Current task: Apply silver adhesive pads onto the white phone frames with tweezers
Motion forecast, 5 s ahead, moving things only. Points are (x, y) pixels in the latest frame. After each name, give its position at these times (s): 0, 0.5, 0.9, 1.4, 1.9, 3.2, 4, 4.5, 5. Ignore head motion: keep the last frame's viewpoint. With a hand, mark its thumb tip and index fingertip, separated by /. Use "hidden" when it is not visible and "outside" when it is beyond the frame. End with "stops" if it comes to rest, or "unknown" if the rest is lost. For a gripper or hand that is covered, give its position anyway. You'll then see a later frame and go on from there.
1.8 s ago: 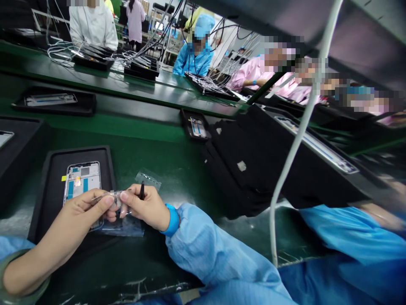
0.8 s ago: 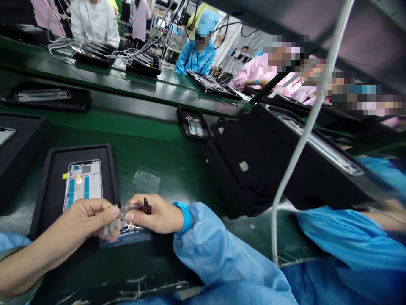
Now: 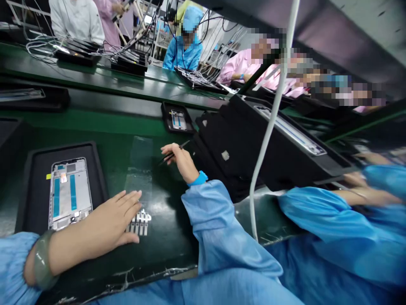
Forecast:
black tweezers: (176, 152) (172, 193) (170, 193) (171, 171) (110, 164) (103, 178) (102, 181) (94, 200) (100, 167)
clear sheet of silver pads: (139, 221) (143, 209) (143, 209) (143, 209) (143, 209) hidden hidden hidden hidden
black tray with white phone frame: (65, 191) (65, 191) (65, 191) (75, 189) (88, 219) (84, 226) stops
silver adhesive pad: hidden hidden hidden (154, 172) (81, 180) (75, 188) (75, 189) hidden hidden
left hand: (140, 236)/(143, 205) (139, 237)/(150, 217) (140, 238)/(151, 217) (92, 237)/(106, 197) (102, 263)/(111, 225) (71, 216)/(78, 202) (72, 215)/(77, 202) (72, 212)/(80, 196) (73, 210)/(81, 196)
right hand: (171, 144)/(162, 154) (160, 190)/(166, 193) (160, 187)/(164, 192) (169, 168)/(171, 169) (93, 166)/(107, 165) (83, 180)/(96, 181) (83, 183)/(93, 184) (78, 201)/(80, 205) (79, 171)/(93, 169)

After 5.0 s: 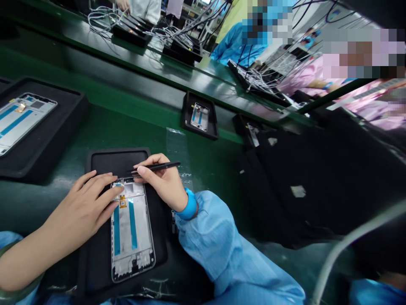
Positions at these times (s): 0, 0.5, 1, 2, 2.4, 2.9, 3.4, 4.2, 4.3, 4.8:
black tweezers: (154, 168) (146, 168) (141, 172) (140, 172) (134, 173) (139, 171) (141, 167) (139, 174) (143, 176) (142, 185)
right hand: (136, 168)/(143, 166) (131, 168)/(137, 166) (127, 174)/(131, 172) (128, 173)/(131, 171) (124, 177)/(123, 176) (127, 173)/(130, 171) (128, 171)/(133, 168) (125, 176)/(128, 175) (126, 178)/(130, 177) (125, 182)/(125, 183)

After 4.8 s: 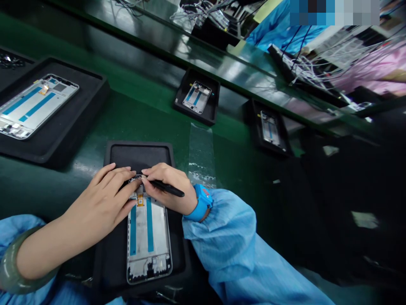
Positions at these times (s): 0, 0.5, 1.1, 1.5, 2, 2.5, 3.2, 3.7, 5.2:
black tweezers: (164, 186) (158, 168) (155, 166) (156, 166) (193, 138) (169, 131) (184, 134) (195, 136) (241, 227)
black tray with white phone frame: (144, 220) (144, 220) (144, 220) (144, 220) (144, 220) (148, 203) (102, 46) stops
black tray with white phone frame: (197, 97) (197, 97) (197, 97) (197, 97) (197, 97) (197, 97) (174, 77) (177, 103) (140, 232)
left hand: (134, 198)/(141, 181) (133, 197)/(141, 180) (133, 198)/(140, 182) (133, 198)/(140, 182) (133, 198)/(140, 182) (124, 189)/(132, 168) (112, 175)/(112, 147) (114, 178)/(117, 154) (193, 273)/(205, 245)
right hand: (144, 181)/(145, 183) (141, 171)/(144, 169) (141, 170)/(143, 167) (142, 169)/(145, 166) (167, 140)/(162, 140) (171, 130)/(169, 128) (168, 103)/(174, 96) (196, 139)/(193, 135) (225, 217)/(226, 219)

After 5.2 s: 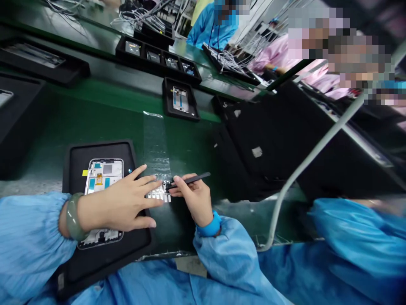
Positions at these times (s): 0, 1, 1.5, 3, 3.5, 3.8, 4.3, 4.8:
black tweezers: (188, 180) (165, 161) (135, 137) (116, 147) (115, 142) (111, 147) (107, 149) (111, 148)
silver adhesive pad: hidden (138, 173) (111, 152) (93, 162) hidden hidden hidden hidden
left hand: (156, 224)/(166, 203) (135, 180)/(139, 179) (102, 189)/(104, 168) (95, 188)/(99, 172) stops
right hand: (175, 176)/(180, 180) (154, 153)/(157, 158) (117, 133)/(123, 139) (95, 152)/(101, 151) (98, 146)/(102, 144) (95, 151)/(98, 150) (93, 153)/(92, 150) (94, 151)/(99, 152)

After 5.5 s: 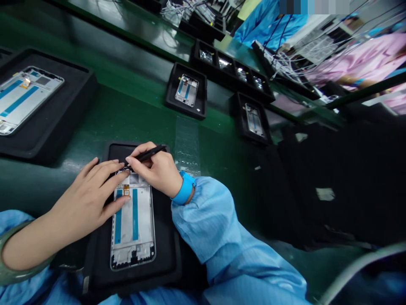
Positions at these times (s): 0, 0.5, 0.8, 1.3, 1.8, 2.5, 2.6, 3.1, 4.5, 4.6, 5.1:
black tweezers: (146, 155) (142, 157) (173, 140) (165, 137) (152, 152) (145, 156) (137, 160) (146, 161) (136, 49) (141, 57) (177, 110)
black tray with white phone frame: (187, 91) (187, 91) (187, 91) (187, 91) (187, 91) (187, 91) (187, 91) (187, 91) (187, 91) (153, 50) (148, 95)
right hand: (124, 159)/(128, 159) (126, 159)/(128, 160) (148, 141)/(147, 142) (148, 138)/(145, 138) (134, 154)/(136, 154) (127, 159)/(129, 159) (123, 162)/(125, 161) (128, 162)/(128, 162) (139, 74)/(144, 69) (149, 90)/(152, 81) (156, 137)/(153, 132)

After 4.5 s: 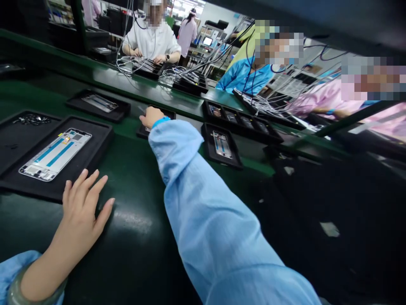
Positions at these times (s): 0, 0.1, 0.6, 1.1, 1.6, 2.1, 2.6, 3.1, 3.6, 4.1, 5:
black tweezers: (142, 110) (146, 116) (175, 156) (243, 251) (228, 246) (221, 243) (220, 245) (232, 245) (242, 253) (237, 247) (211, 223)
black tray with white phone frame: (156, 121) (156, 124) (151, 150) (140, 251) (145, 264) stops
left hand: (109, 200)/(108, 176) (111, 201)/(111, 177) (114, 206)/(116, 181) (134, 242)/(140, 203) (148, 271)/(157, 227) (190, 301)/(196, 265) (191, 301)/(195, 264) (201, 257)/(198, 235) (201, 248)/(197, 248) (200, 246)/(197, 251) (169, 232)/(163, 240)
right hand: (144, 125)/(148, 121) (152, 136)/(154, 129) (159, 176)/(156, 171) (234, 238)/(217, 247) (212, 238)/(217, 242) (205, 238)/(210, 241) (203, 237)/(208, 242) (219, 235)/(221, 239) (229, 241)/(230, 246) (222, 235)/(221, 240) (192, 219)/(194, 217)

